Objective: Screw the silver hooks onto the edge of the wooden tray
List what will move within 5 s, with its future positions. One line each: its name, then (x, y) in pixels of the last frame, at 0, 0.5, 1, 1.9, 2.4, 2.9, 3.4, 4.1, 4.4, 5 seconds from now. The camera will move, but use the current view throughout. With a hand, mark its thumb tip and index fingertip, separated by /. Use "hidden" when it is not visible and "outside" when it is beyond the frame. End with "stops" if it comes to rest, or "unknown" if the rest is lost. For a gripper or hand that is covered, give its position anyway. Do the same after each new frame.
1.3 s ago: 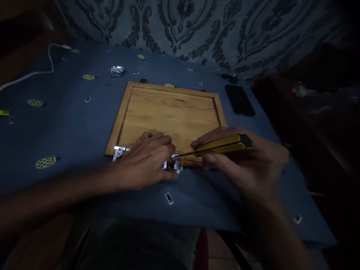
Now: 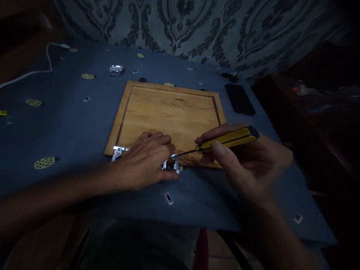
yellow and black screwdriver: (219, 143) (219, 147) (222, 142) (216, 154) (216, 151) (214, 152) (213, 153) (224, 144) (222, 146) (218, 151)
right hand: (204, 142)/(202, 140) (202, 149)/(200, 146) (208, 140)/(204, 140) (196, 155)/(194, 153) (198, 156)/(197, 146) (194, 157)/(194, 151) (188, 159)/(200, 153) (215, 140)/(214, 139) (214, 140)/(211, 141) (203, 151)/(207, 147)

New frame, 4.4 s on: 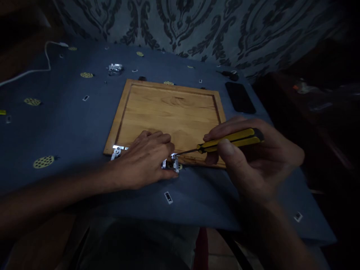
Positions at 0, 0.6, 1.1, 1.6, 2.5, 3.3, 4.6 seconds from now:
yellow and black screwdriver: (222, 144) (217, 149) (217, 147) (226, 147) (220, 147) (217, 151) (218, 146)
right hand: (214, 138)/(211, 140) (203, 149)/(207, 145) (198, 151)/(208, 147) (210, 144)/(217, 133) (204, 144)/(208, 142) (194, 154)/(206, 147) (206, 142)/(208, 143)

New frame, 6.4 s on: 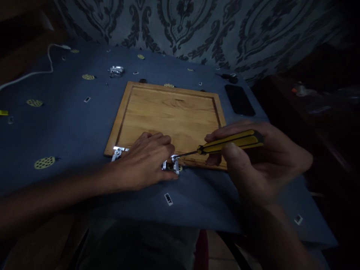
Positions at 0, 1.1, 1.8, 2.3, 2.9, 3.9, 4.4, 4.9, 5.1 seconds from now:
yellow and black screwdriver: (222, 146) (215, 157) (215, 150) (218, 156) (219, 149) (212, 149) (224, 144) (214, 147) (212, 148)
right hand: (215, 141)/(216, 139) (198, 163)/(200, 150) (195, 154)/(202, 146) (202, 159)/(202, 149) (203, 150)/(203, 156) (193, 149)/(204, 152) (212, 142)/(215, 140) (201, 145)/(207, 148) (194, 148)/(206, 149)

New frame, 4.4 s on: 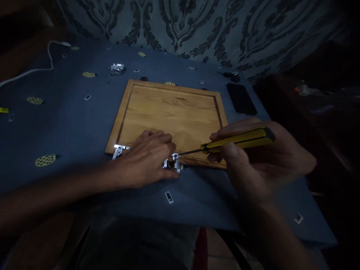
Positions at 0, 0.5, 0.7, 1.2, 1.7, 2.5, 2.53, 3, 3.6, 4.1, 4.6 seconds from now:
yellow and black screwdriver: (227, 143) (216, 145) (215, 146) (215, 144) (230, 142) (217, 145) (217, 145) (215, 148) (216, 147) (227, 141) (222, 146)
right hand: (214, 140)/(218, 138) (203, 143)/(210, 146) (196, 146)/(209, 147) (194, 142)/(217, 152) (219, 138)/(229, 146) (201, 142)/(215, 150) (202, 142)/(215, 150) (199, 150)/(200, 146) (190, 149)/(210, 152) (215, 138)/(214, 137) (214, 141)/(206, 142)

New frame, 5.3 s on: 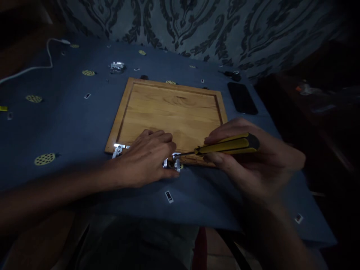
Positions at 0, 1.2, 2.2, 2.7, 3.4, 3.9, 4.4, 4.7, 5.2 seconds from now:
yellow and black screwdriver: (218, 148) (221, 143) (217, 147) (215, 150) (234, 142) (234, 143) (224, 146) (222, 145) (217, 145)
right hand: (197, 150)/(204, 150) (208, 141)/(210, 145) (209, 149)/(203, 143) (201, 152)/(203, 149) (227, 137)/(223, 135) (225, 137)/(227, 139) (217, 140)/(218, 142) (211, 143)/(214, 143) (206, 145)/(211, 150)

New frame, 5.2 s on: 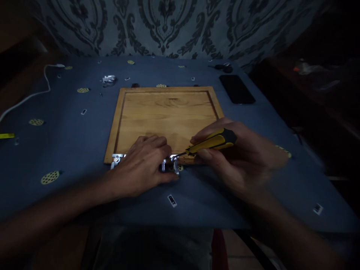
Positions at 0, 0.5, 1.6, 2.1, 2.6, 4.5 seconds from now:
yellow and black screwdriver: (206, 145) (208, 143) (201, 134) (195, 134) (195, 134) hidden
left hand: (176, 175)/(169, 163) (176, 175)/(168, 162) (176, 176)/(171, 159) (177, 175)/(172, 160) (177, 177)/(171, 160) (182, 168)/(177, 163)
right hand: (192, 146)/(198, 151) (201, 139)/(203, 143) (191, 129)/(187, 127) (180, 166)/(170, 158) (180, 162)/(168, 161) (92, 98)/(94, 92)

